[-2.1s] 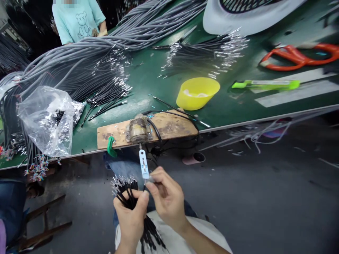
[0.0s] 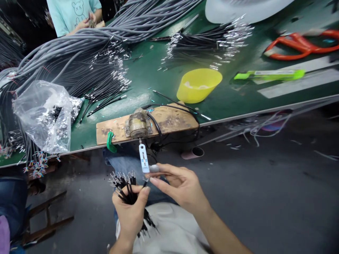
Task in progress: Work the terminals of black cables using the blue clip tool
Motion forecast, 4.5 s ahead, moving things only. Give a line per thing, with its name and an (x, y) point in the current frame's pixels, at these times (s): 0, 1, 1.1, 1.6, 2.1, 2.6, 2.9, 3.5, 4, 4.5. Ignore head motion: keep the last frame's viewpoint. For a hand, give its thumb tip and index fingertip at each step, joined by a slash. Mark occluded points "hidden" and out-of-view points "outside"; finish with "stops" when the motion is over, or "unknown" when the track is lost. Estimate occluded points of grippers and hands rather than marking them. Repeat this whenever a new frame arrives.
bundle of black cables: (132, 201) (136, 209) (136, 208) (133, 205) (132, 199) (134, 207) (128, 200) (135, 210) (131, 200) (121, 192)
left hand: (145, 186)/(148, 193) (146, 188)/(147, 198) (145, 187)/(148, 197) (144, 188)/(147, 195) (146, 188)/(149, 196) (147, 191)/(149, 199) (144, 190)/(145, 201) (146, 190)/(148, 200) (147, 189)/(148, 195) (139, 182)/(138, 184)
right hand: (149, 178)/(147, 172) (147, 179)/(142, 170) (145, 177)/(143, 172) (150, 179)/(150, 172) (150, 179)/(149, 177) (154, 178)/(147, 179) (151, 183)/(146, 184) (153, 182)/(152, 173) (154, 184)/(157, 196) (141, 144)/(135, 159)

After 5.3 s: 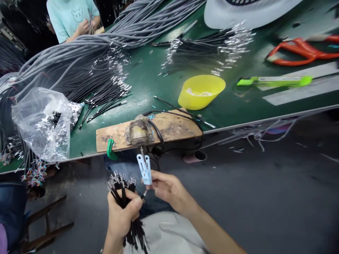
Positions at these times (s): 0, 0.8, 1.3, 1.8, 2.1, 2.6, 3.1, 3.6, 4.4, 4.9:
bundle of black cables: (128, 210) (137, 220) (137, 220) (139, 223) (139, 221) (132, 216) (129, 210) (126, 204) (127, 201) (131, 215)
left hand: (139, 197)/(140, 204) (148, 199)/(151, 210) (144, 199)/(150, 210) (148, 203)/(150, 216) (154, 203)/(148, 215) (144, 196)/(138, 200) (148, 201)/(142, 201) (144, 191)/(141, 195) (138, 192)/(137, 190) (145, 195)/(150, 192)
right hand: (153, 188)/(141, 184) (139, 193)/(141, 198) (144, 187)/(145, 197) (149, 196)/(148, 199) (149, 191)/(149, 200) (154, 182)/(154, 188) (149, 189)/(143, 193) (139, 158)/(138, 171) (148, 157)/(135, 166) (152, 183)/(153, 188)

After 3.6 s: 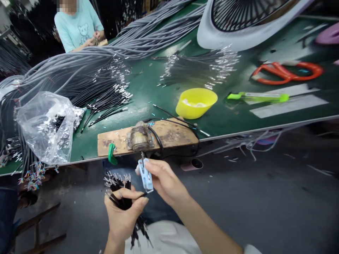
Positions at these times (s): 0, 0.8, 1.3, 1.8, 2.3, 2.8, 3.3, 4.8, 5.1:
bundle of black cables: (128, 208) (129, 205) (132, 220) (139, 226) (140, 227) (139, 222) (133, 218) (139, 224) (133, 219)
left hand: (146, 195)/(143, 199) (140, 195)/(138, 195) (146, 200)/(151, 197) (148, 206)/(148, 212) (151, 209)/(150, 218) (153, 206)/(155, 214) (148, 201)/(149, 204) (145, 199)/(146, 209) (138, 197)/(140, 206)
right hand: (141, 161)/(140, 175) (150, 160)/(137, 170) (153, 187)/(153, 193) (148, 194)/(151, 206) (150, 199)/(151, 206) (154, 195)/(151, 202) (154, 192)/(155, 198) (152, 193)/(151, 197) (152, 189)/(153, 197)

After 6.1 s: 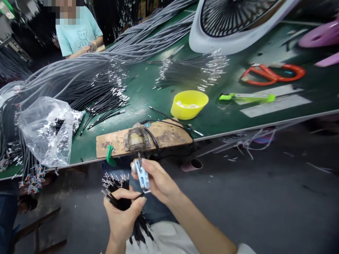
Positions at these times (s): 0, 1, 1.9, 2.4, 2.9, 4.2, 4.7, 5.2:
bundle of black cables: (126, 207) (138, 224) (140, 226) (138, 222) (130, 214) (136, 221) (137, 225) (140, 223)
left hand: (143, 197)/(141, 199) (150, 206)/(157, 208) (142, 199)/(148, 213) (147, 201)/(150, 217) (147, 206)/(142, 204) (147, 204)/(150, 212) (142, 199)/(146, 212) (150, 202)/(150, 210)
right hand: (140, 160)/(134, 172) (144, 205)/(141, 204) (149, 195)/(146, 196) (151, 196)/(150, 204) (144, 170)/(145, 179) (142, 190)/(146, 206) (147, 188)/(146, 194) (152, 195)/(146, 200)

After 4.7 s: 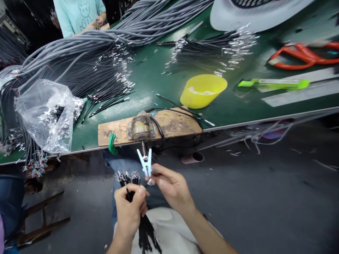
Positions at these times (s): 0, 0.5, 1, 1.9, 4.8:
bundle of black cables: (137, 209) (140, 208) (131, 201) (130, 198) (128, 195)
left hand: (142, 186)/(146, 197) (151, 189)/(150, 196) (146, 188)/(144, 190) (149, 192)/(142, 191) (148, 189)/(143, 189)
right hand: (149, 176)/(147, 181) (153, 182)/(147, 186) (150, 180)/(150, 172) (153, 167)/(149, 173) (163, 159)/(154, 162)

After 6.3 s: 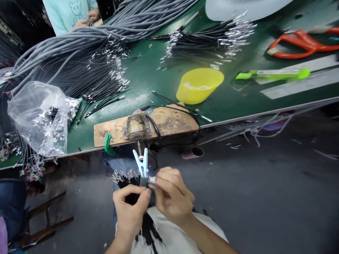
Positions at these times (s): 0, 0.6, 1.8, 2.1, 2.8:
bundle of black cables: (136, 205) (123, 195) (127, 204) (126, 205) (121, 189)
left hand: (147, 188)/(150, 193) (143, 192)/(143, 193) (144, 197)/(147, 205) (144, 197)/(147, 203) (138, 184)/(141, 185)
right hand: (154, 182)/(149, 188) (146, 151)/(137, 162) (146, 204)/(136, 188) (145, 202)/(146, 200) (139, 151)/(129, 158)

